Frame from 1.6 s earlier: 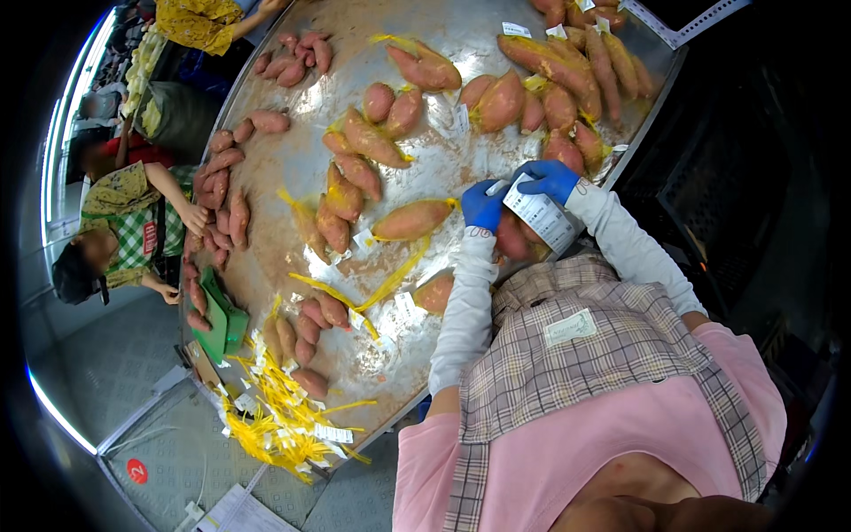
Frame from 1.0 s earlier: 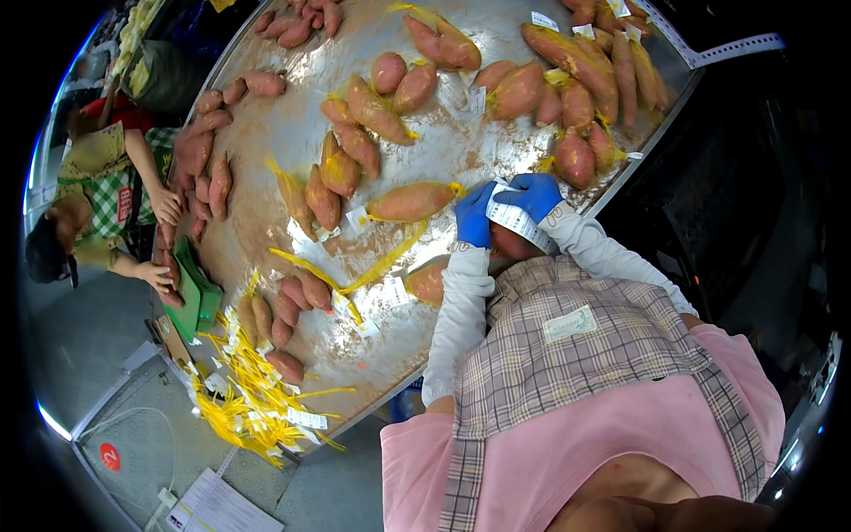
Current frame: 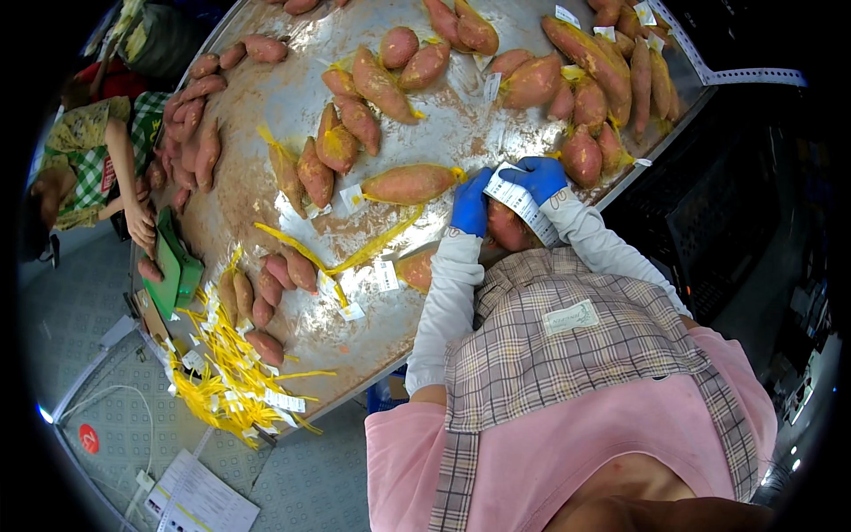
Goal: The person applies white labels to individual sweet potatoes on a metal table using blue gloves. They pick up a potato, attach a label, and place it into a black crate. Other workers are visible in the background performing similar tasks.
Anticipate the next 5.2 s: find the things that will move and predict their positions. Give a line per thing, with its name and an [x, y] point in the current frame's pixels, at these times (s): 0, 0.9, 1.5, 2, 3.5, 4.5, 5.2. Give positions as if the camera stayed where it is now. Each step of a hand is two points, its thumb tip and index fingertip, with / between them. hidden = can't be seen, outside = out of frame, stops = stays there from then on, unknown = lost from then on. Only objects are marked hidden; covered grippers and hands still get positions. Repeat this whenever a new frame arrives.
strip of white labels: [519, 202] [520, 206] [570, 208] [579, 183] [572, 97] [572, 108] [585, 91]
net bag of reddish sweet potatoes: [511, 226] [512, 228] [522, 215] [544, 205] stops
net bag of tapered sweet potatoes: [463, 25] [463, 25] [463, 25] [463, 25] [501, 9] [506, 38] [544, 43]
left hand: [484, 172]/[496, 169] [489, 174]/[497, 172] [484, 169]/[487, 165] [542, 165]/[543, 157] [506, 1]/outside [541, 51]/[534, 49] [552, 13]/[546, 7]
right hand: [504, 172]/[509, 177] [500, 175]/[505, 174] [567, 207]/[565, 199] [579, 169]/[568, 157] [560, 43]/[543, 38] [576, 55]/[565, 52] [586, 46]/[578, 40]

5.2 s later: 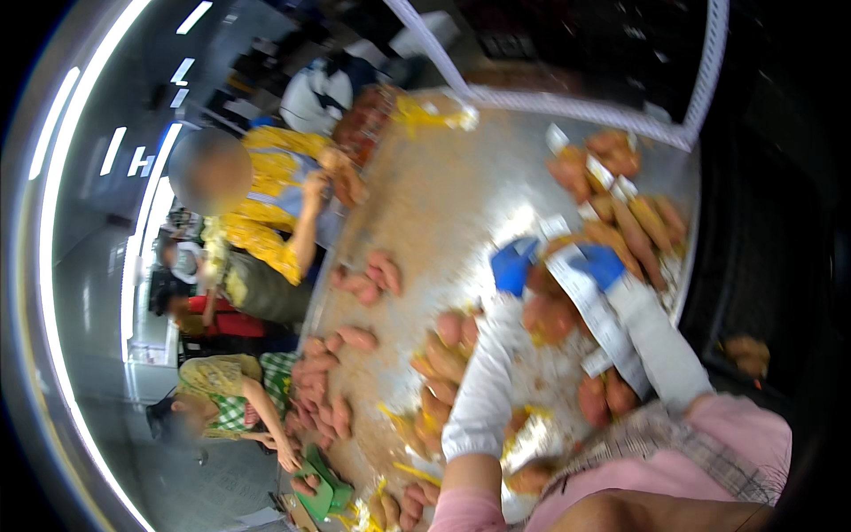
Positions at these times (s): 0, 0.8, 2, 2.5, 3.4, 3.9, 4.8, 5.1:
strip of white labels: [589, 303] [582, 300] [588, 288] [579, 297] [617, 312] [634, 310] [585, 366] [583, 381]
net bag of tapered sweet potatoes: [547, 270] hidden [553, 278] [559, 275] [570, 270] [544, 283] stops
net bag of plump sweet potatoes: [459, 329] [459, 329] [459, 329] [459, 329] [459, 329] [469, 329] [495, 391] [495, 387]
left hand: [535, 244]/[530, 237] [531, 258]/[545, 249] [531, 261]/[543, 251] [530, 260]/[548, 249] [553, 260]/[551, 248] [445, 279]/[439, 279] [482, 399]/[504, 382] [485, 412]/[500, 399]
right hand: [571, 262]/[565, 257] [551, 260]/[558, 258] [561, 245]/[557, 251] [555, 255]/[555, 257] [601, 269]/[591, 264] [615, 273]/[599, 259] [564, 342]/[556, 340] [558, 360]/[550, 357]

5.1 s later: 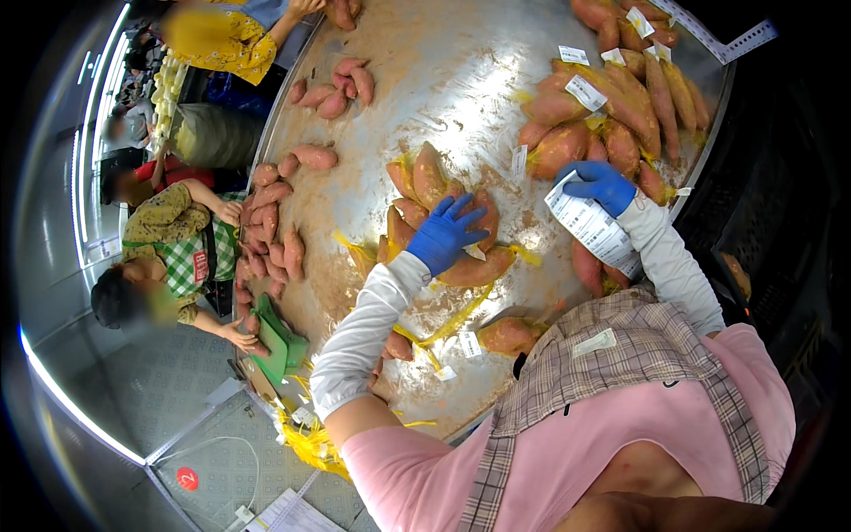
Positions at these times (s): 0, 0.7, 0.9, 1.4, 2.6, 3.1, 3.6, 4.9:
strip of white labels: [592, 226] [581, 223] [581, 237] [578, 229] [688, 224] [647, 197] [643, 246] [650, 233]
net bag of plump sweet potatoes: [477, 218] [564, 240] [570, 247] [584, 266] [616, 179] [664, 136] [684, 136] [684, 136]
net bag of slim sweet potatoes: hidden [499, 107] [499, 107] [499, 107] [499, 107] [499, 103] [488, 101] [501, 221]
left hand: [464, 246]/[485, 231] [549, 205]/[553, 194] [545, 210]/[553, 197] [539, 216]/[555, 201] [570, 157]/[578, 145] [506, 125]/[502, 117] [502, 113]/[479, 92] [487, 239]/[500, 216]
right hand: [567, 192]/[556, 188] [569, 198]/[570, 200] [574, 213]/[579, 218] [568, 207]/[575, 209] [689, 207]/[671, 184] [642, 175]/[632, 166] [629, 244]/[606, 234] [634, 226]/[619, 215]

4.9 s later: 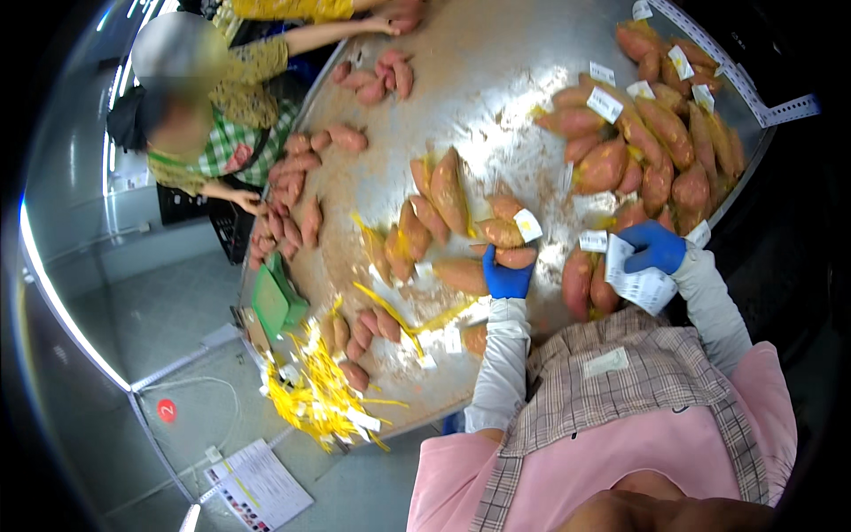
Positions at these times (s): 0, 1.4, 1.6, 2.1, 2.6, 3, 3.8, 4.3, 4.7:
strip of white labels: [638, 279] [571, 314] [577, 305] [542, 268] [548, 289] [570, 307] [551, 264] [543, 265] [543, 265]
net bag of slim sweet potatoes: [507, 233] [541, 261] [541, 260] [514, 278] [527, 248] [527, 248] [516, 276] [508, 281] [510, 281]
left hand: [489, 247]/[508, 228] [524, 239]/[521, 233] [526, 233]/[523, 228] [506, 238]/[510, 238] [528, 270]/[524, 269] [540, 277]/[536, 273] [515, 240]/[516, 221] [506, 253]/[510, 223] [505, 252]/[511, 224]
right hand: [624, 269]/[613, 255] [557, 299]/[555, 278] [562, 274]/[564, 264] [529, 239]/[527, 234] [534, 279]/[537, 257] [562, 287]/[565, 278] [526, 242]/[532, 232] stops

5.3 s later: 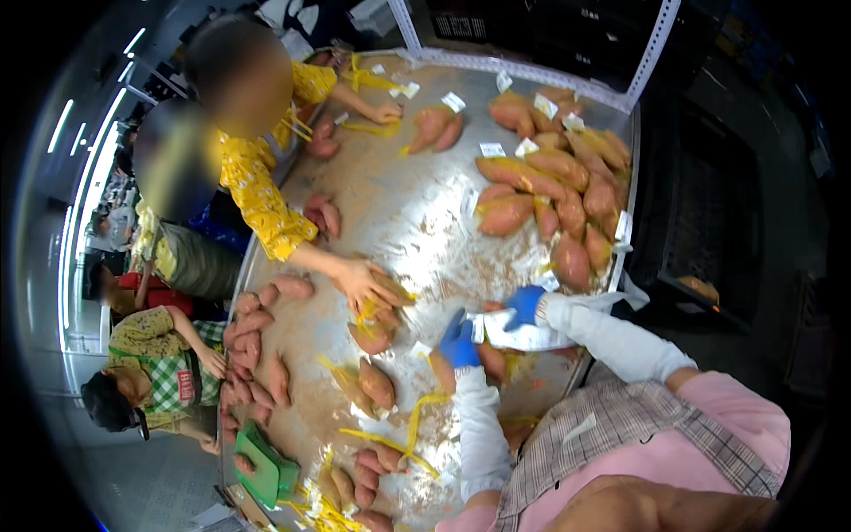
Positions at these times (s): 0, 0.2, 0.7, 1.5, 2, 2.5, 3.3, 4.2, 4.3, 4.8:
strip of white labels: [523, 331] [557, 328] [598, 340] [627, 243] [625, 242] [626, 236] [506, 289] [528, 329] [518, 333] [508, 337]
net bag of slim sweet potatoes: [493, 356] [494, 341] [519, 277] [560, 188] [560, 188] hidden hidden hidden hidden hidden
net bag of three sweet potatoes: [436, 130] [436, 130] [436, 130] [426, 139] [442, 126] [539, 151] [501, 171] stops
net bag of long sweet potatoes: [387, 293] [387, 293] [387, 293] [387, 293] [387, 293] [387, 293] [376, 285] [491, 322] [491, 326] [493, 347]
left hand: [465, 333]/[457, 324] [476, 324]/[461, 309] [501, 268]/[485, 247] [432, 138]/[394, 122] [437, 113]/[438, 118] [552, 150]/[526, 130] [348, 259]/[330, 271] [463, 320]/[462, 317] [471, 325]/[472, 324] [464, 338]/[455, 324]
right hand: [508, 339]/[507, 322] [543, 325]/[542, 319] [589, 334]/[584, 325] [624, 237]/[622, 233] [621, 233]/[619, 231] [623, 215]/[616, 212] [486, 267]/[482, 260] [496, 309]/[491, 302] [486, 324]/[478, 311] [467, 331]/[467, 320]

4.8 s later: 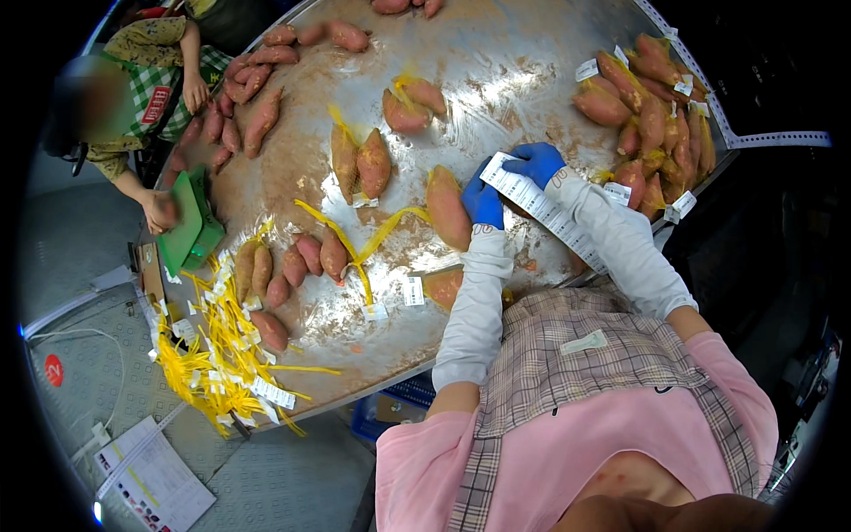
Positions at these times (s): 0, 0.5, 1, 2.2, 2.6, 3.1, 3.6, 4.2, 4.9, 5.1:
strip of white labels: [536, 203] [543, 202] [544, 204] [548, 201] [549, 201] [550, 205] [562, 206] [622, 283] [544, 223] [528, 215]
net bag of long sweet potatoes: [515, 203] [518, 203] [520, 203] [519, 202] [524, 202] [521, 202] [522, 193] [551, 163] [598, 143] [598, 143]
single large netted sweet potato: [448, 207] [448, 207] [448, 207] [448, 207] [448, 207] [448, 207] [448, 207] [448, 207] [461, 189] [467, 199]
left hand: [496, 174]/[494, 159] [500, 184]/[486, 159] [499, 186]/[484, 159] [490, 172]/[487, 157] [503, 180]/[501, 161] [496, 176]/[502, 167] [489, 163]/[496, 160] [527, 125]/[522, 117] [509, 194]/[506, 192] [486, 184]/[485, 185]
right hand: [505, 170]/[508, 163] [509, 167]/[513, 164] [507, 165]/[513, 162] [507, 164]/[511, 159] [507, 157]/[512, 152] [511, 162]/[516, 159] [540, 184]/[540, 171] [621, 276]/[613, 263] [530, 189]/[523, 176] [500, 176]/[491, 166]

